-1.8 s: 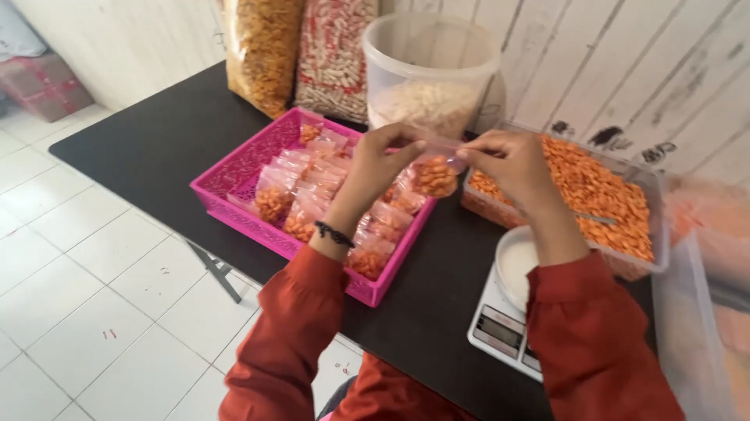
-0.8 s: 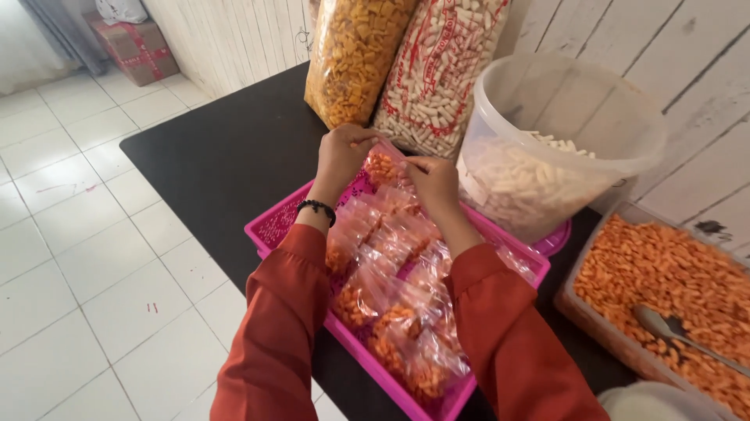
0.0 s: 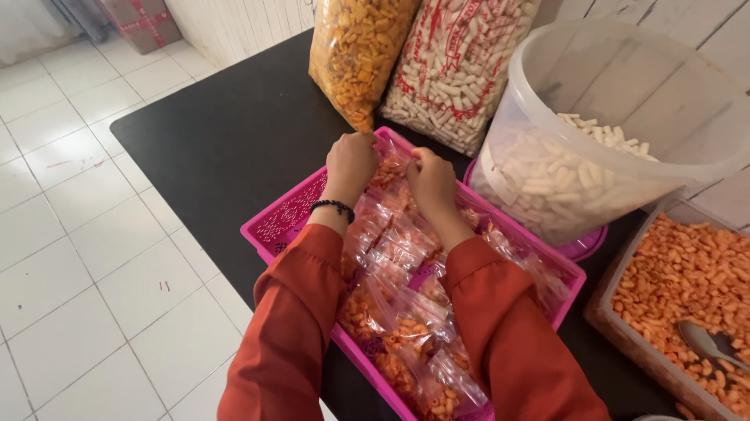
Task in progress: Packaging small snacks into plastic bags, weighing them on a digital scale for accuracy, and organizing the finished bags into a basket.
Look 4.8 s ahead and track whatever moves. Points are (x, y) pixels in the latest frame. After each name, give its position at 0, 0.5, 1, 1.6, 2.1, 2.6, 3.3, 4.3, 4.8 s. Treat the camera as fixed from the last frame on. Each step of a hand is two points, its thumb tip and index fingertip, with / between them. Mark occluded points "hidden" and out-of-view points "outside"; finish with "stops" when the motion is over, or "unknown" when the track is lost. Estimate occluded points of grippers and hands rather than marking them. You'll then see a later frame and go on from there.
left hand: (372, 152)/(375, 146) (375, 153)/(378, 145) (423, 184)/(427, 175) outside outside outside outside outside outside
right hand: (411, 163)/(411, 154) (441, 187)/(441, 185) (512, 233)/(505, 225) outside outside outside outside outside outside

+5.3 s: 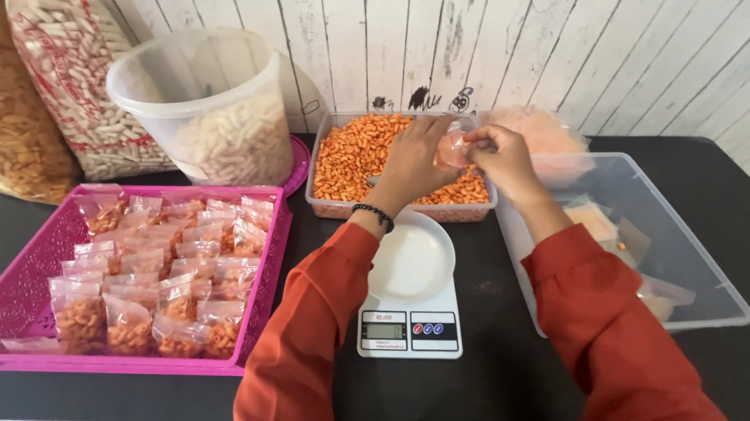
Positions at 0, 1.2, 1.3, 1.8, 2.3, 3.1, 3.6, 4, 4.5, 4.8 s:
small clear zip bag: (455, 147) (396, 167) (395, 164) (397, 157) (395, 162) (393, 160) (393, 161) (393, 167) stops
left hand: (462, 171)/(456, 119) (375, 161)/(380, 159) (375, 160)/(379, 160) (399, 168)/(387, 132) (399, 184)/(394, 141) (401, 182)/(389, 141) (401, 183)/(391, 142) (385, 167)/(385, 157) (380, 154)/(385, 152) (378, 150)/(383, 155)
right hand: (469, 152)/(465, 138) (418, 155)/(418, 155) (413, 150)/(414, 149) (409, 159)/(409, 158) (402, 153)/(403, 155) (404, 156)/(401, 151) (396, 160)/(400, 157) (399, 158)/(400, 158) (399, 153)/(399, 152) (399, 159)/(396, 160)

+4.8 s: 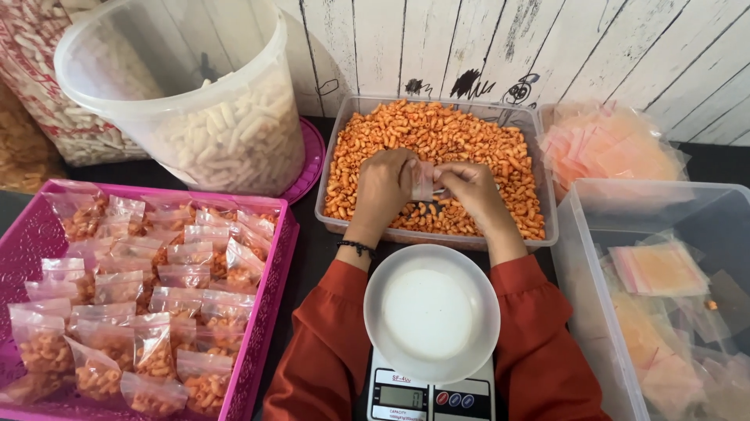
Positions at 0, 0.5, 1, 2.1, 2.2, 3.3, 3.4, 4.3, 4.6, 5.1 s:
small clear zip bag: (422, 180) (427, 184) (431, 177) (415, 162) (411, 159) (388, 152) (388, 152) (399, 155) (411, 166) (409, 167)
metal spoon: (434, 193) (434, 193) (434, 193) (450, 193) (447, 195) (461, 179) (453, 178) (491, 159) (491, 154) (466, 154)
left hand: (411, 161)/(417, 166) (420, 167)/(420, 169) (442, 204)/(436, 154) (430, 179)/(415, 146) (426, 173)/(408, 142) (406, 155)/(381, 135) (409, 155)/(381, 134) (413, 164)/(392, 135) (432, 181)/(416, 146) (431, 179)/(411, 149)
right hand: (436, 173)/(432, 172) (426, 183)/(429, 171) (441, 178)/(435, 165) (467, 190)/(465, 179) (467, 197)/(464, 191) (488, 154)/(487, 156) (479, 153)/(480, 154) (544, 139)/(533, 146) (542, 129)/(529, 140) (505, 131)/(499, 134)

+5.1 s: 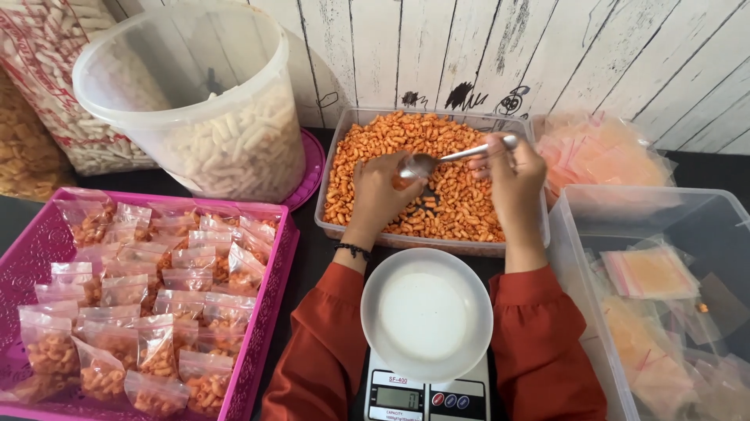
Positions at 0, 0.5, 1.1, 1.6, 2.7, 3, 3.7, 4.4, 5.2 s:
small clear zip bag: (404, 173) (393, 163) (394, 165) (413, 176) (393, 161) (392, 160) (409, 171) (394, 161) (400, 167)
metal spoon: (454, 157) (460, 179) (483, 170) (465, 157) (465, 176) (450, 196) (497, 146) (470, 171) (490, 145)
left hand: (426, 184)/(406, 156) (412, 168)/(390, 147) (413, 168)/(390, 147) (427, 190)/(411, 160) (409, 165)/(385, 146) (409, 164)/(384, 145) (424, 185)/(406, 156) (412, 167)/(388, 146) (412, 174)/(391, 151)
right hand: (493, 137)/(488, 141) (476, 160)/(479, 164) (533, 146)/(522, 156) (503, 133)/(491, 146) (497, 149)/(491, 157) (475, 166)/(472, 179) (562, 129)/(547, 138) (494, 146)/(492, 154) (545, 130)/(534, 137)

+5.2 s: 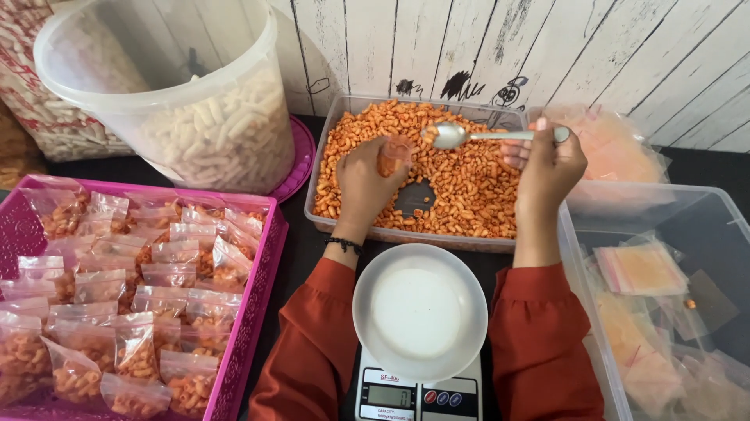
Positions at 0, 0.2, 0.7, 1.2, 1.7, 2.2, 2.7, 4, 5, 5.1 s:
small clear zip bag: (395, 157) (400, 158) (388, 152) (416, 159) (433, 166) (437, 194) (438, 225) (422, 259) stops
metal spoon: (490, 136) (466, 133) (462, 181) (432, 214) stops
left hand: (408, 165)/(386, 140) (415, 174)/(393, 143) (405, 156)/(388, 146) (423, 158)/(407, 144) (425, 159)/(422, 150) (424, 206)/(421, 177) (433, 264)/(425, 220) (406, 255)/(406, 231) (382, 229)/(376, 207) (383, 231)/(380, 208)
right hand: (547, 121)/(534, 128) (515, 121)/(505, 127) (481, 157)/(490, 163) (416, 199)/(421, 167) (438, 162)/(437, 157) (448, 180)/(454, 168) (430, 242)/(445, 206) (438, 259)/(442, 227) (481, 233)/(493, 216) (475, 238)/(480, 221)

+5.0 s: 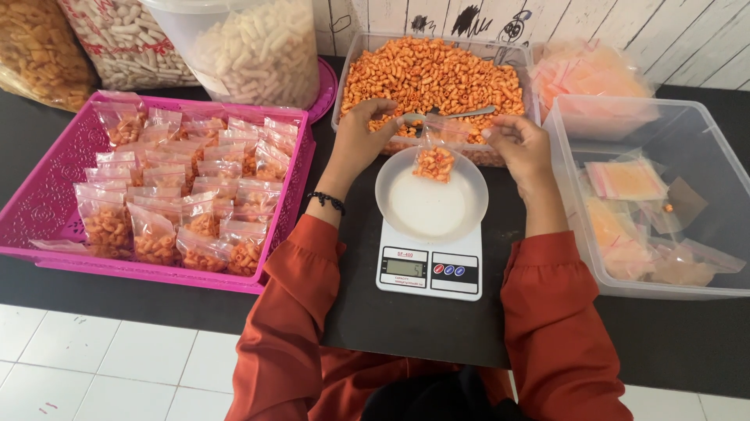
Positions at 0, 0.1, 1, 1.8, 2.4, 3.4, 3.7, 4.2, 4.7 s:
small clear zip bag: (437, 153) (437, 153) (405, 82) (395, 79) (402, 81) (395, 79) (394, 79) (396, 80) (400, 84)
metal spoon: (451, 116) (451, 116) (451, 108) (442, 100) (470, 63) (468, 81) (457, 94) (453, 97) (484, 49)
left hand: (402, 122)/(397, 105) (403, 124)/(400, 106) (417, 83)/(407, 81) (418, 72)/(397, 61) (430, 85)/(400, 67) (426, 77)/(395, 68) (423, 74)/(393, 68) (422, 79)/(393, 68) (425, 89)/(395, 71)
right hand: (485, 131)/(496, 118) (480, 137)/(485, 123) (477, 93)/(488, 88) (476, 90)/(478, 86) (522, 50)/(505, 59) (501, 61)/(493, 71) (492, 72)/(482, 82) (488, 74)/(482, 85) (537, 36)/(523, 44)

